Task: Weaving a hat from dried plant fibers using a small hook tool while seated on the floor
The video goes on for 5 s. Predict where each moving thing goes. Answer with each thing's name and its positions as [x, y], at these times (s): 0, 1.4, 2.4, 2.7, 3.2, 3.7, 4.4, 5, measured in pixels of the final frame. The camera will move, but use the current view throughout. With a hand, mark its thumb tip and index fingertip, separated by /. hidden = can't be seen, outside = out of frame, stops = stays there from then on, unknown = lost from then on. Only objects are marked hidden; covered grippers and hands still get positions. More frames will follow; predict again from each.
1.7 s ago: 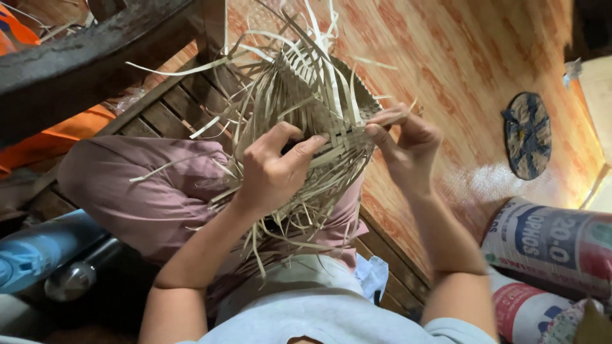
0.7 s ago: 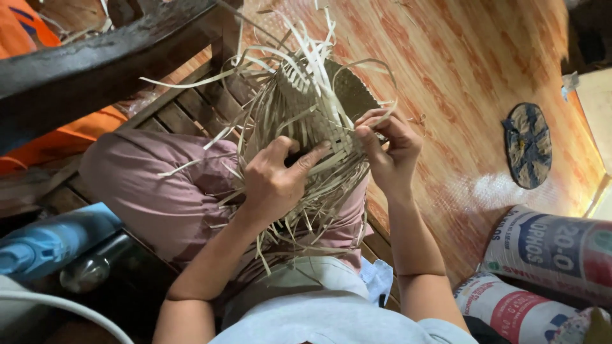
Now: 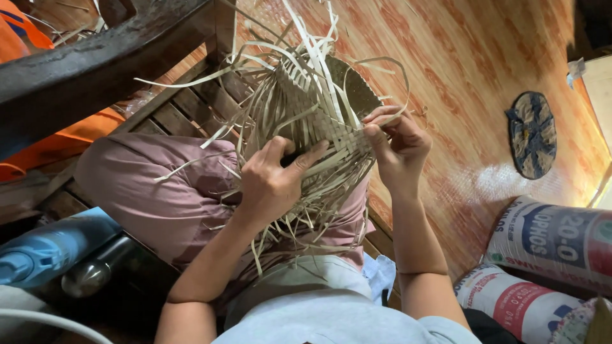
partly woven straw hat: [306, 119] [319, 151] [320, 153] [319, 154] [308, 112] [309, 108] [299, 100] [278, 101]
small black-handled hook tool: [298, 156] [356, 122] [356, 125] [357, 126] [326, 165] [313, 158] [304, 134] [303, 153]
left hand: [297, 156]/[326, 145] [340, 122]/[335, 125] [340, 124]/[338, 127] [338, 120]/[338, 122] [324, 138]/[327, 133] [323, 138]/[327, 132] [317, 133]/[307, 124] [297, 140]/[291, 134]
right hand: [365, 125]/[367, 128] [359, 126]/[363, 128] [357, 128]/[362, 130] [355, 130]/[361, 129] [348, 126]/[354, 87] [347, 126]/[348, 87] [333, 127]/[348, 116] [308, 139]/[323, 123]

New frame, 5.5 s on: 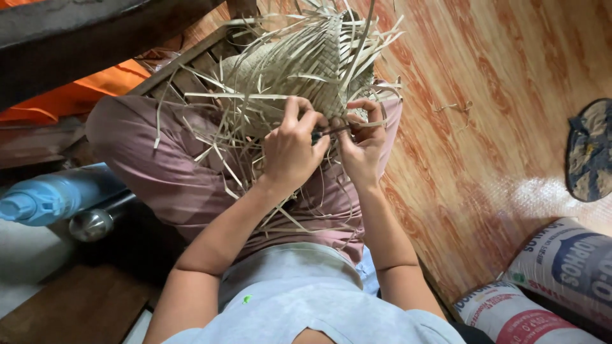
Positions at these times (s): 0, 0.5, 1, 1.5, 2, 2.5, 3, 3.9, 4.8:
partly woven straw hat: [301, 75] [292, 78] [294, 81] [303, 86] [308, 82] [311, 84] [313, 81] [299, 83] [297, 86]
small black-handled hook tool: [325, 132] [330, 154] [331, 177] [333, 147] [332, 145] [336, 146] [340, 145] [303, 147] [287, 128]
left hand: [325, 136]/[321, 126] [315, 137]/[316, 128] [321, 153]/[326, 131] [340, 134]/[347, 124] [336, 131]/[340, 126] [329, 128]/[332, 126] [326, 115]/[327, 114] [318, 146]/[311, 138] [302, 152]/[322, 146]
right hand: [332, 120]/[351, 105] [332, 118]/[354, 101] [330, 123]/[367, 90] [347, 128]/[373, 109] [341, 135]/[360, 119] [345, 141]/[357, 122] [350, 141]/[381, 122] [331, 135]/[370, 108] [322, 143]/[350, 112]

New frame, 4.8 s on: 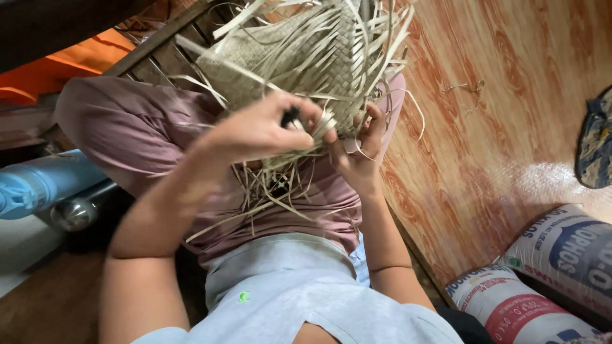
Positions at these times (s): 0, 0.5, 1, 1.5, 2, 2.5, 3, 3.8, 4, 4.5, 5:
partly woven straw hat: [304, 69] [303, 67] [296, 66] [302, 66] [310, 66] [304, 70] [307, 69] [311, 72] [311, 70] [317, 70] [328, 71]
small black-handled hook tool: [292, 117] [310, 130] [326, 141] [333, 141] [311, 130] [324, 136] [328, 142] [209, 105] [245, 105] [330, 106] [295, 75]
left hand: [307, 143]/[329, 137] [338, 178]/[338, 174] [317, 119]/[319, 101] [323, 109]/[321, 109] [310, 107]/[310, 98] [324, 119]/[321, 119] [318, 113]/[320, 114] [221, 96]/[216, 86] [278, 127]/[287, 126] [314, 91]/[313, 85] [295, 87]/[291, 74]
right hand: [327, 132]/[360, 100] [330, 127]/[365, 94] [320, 124]/[352, 95] [319, 126]/[353, 101] [337, 128]/[374, 99] [328, 128]/[366, 106] [332, 130]/[370, 110] [336, 128]/[356, 120] [341, 115]/[364, 112] [340, 114]/[362, 107] [356, 120]/[368, 113]

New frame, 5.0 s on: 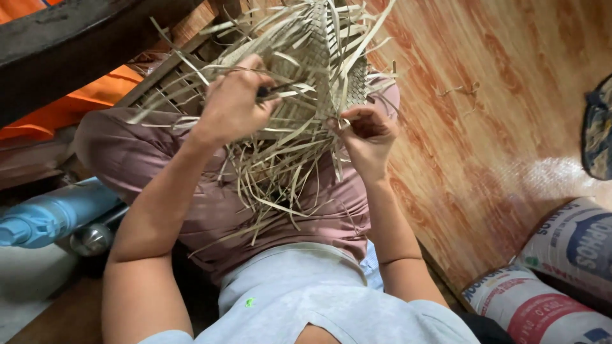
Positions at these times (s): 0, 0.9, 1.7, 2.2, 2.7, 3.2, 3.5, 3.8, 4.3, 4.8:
partly woven straw hat: [301, 81] [301, 77] [298, 77] [296, 84] [298, 82] [292, 82] [280, 82] [280, 87] [289, 85] [287, 85]
small black-handled hook tool: [273, 90] [238, 80] [258, 95] [272, 105] [274, 108] [285, 106] [292, 104] [288, 103] [281, 100] [285, 103]
left hand: [274, 101]/[269, 90] [246, 92]/[248, 85] [141, 80]/[152, 54] [278, 103]/[286, 102] [279, 99]/[287, 102] [268, 96]/[284, 88] [272, 104]/[274, 102] [280, 91]/[278, 99] [276, 98]/[282, 97] [278, 100]/[284, 102]
right hand: [334, 123]/[343, 115] [328, 120]/[340, 107] [336, 112]/[339, 109] [328, 123]/[329, 105] [326, 125]/[323, 115] [318, 97]/[319, 99] [334, 109]/[331, 96] [329, 111]/[328, 97] [321, 103]/[327, 102] [322, 101]/[328, 102]

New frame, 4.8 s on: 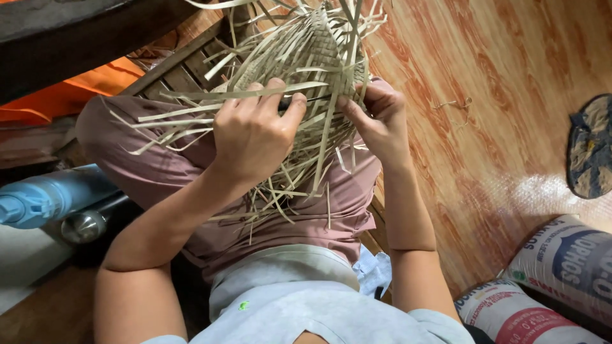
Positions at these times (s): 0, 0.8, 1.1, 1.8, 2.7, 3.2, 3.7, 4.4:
small black-handled hook tool: [298, 101] [293, 99] [291, 99] hidden [332, 97] [333, 99] hidden hidden
left hand: [292, 97]/[297, 100] [306, 90]/[309, 93] [308, 93]/[321, 90] [302, 97]/[315, 98] [307, 93]/[313, 98] [319, 93]/[317, 94] [317, 103]/[322, 102] [321, 103]/[327, 105]
right hand: [333, 102]/[339, 104] [350, 111]/[349, 99] [351, 109]/[352, 107] [346, 106]/[348, 109] [346, 107]/[356, 97] [344, 110]/[354, 99] [440, 46]/[445, 51] [490, 39]/[484, 44]

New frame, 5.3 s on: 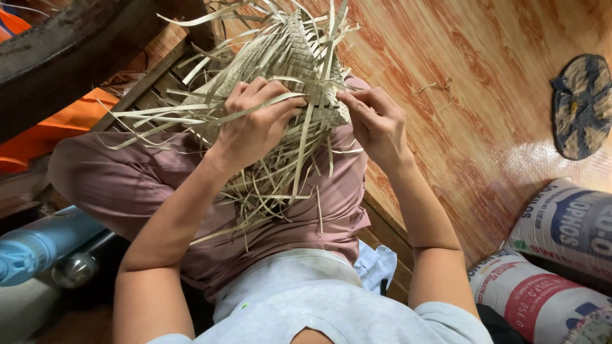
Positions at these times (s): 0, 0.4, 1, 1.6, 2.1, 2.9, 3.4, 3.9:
right hand: [352, 98]/[338, 96] [353, 103]/[340, 102] [345, 106]/[338, 107] [361, 99]/[354, 95] [344, 119]/[348, 110] [340, 114]/[341, 116] stops

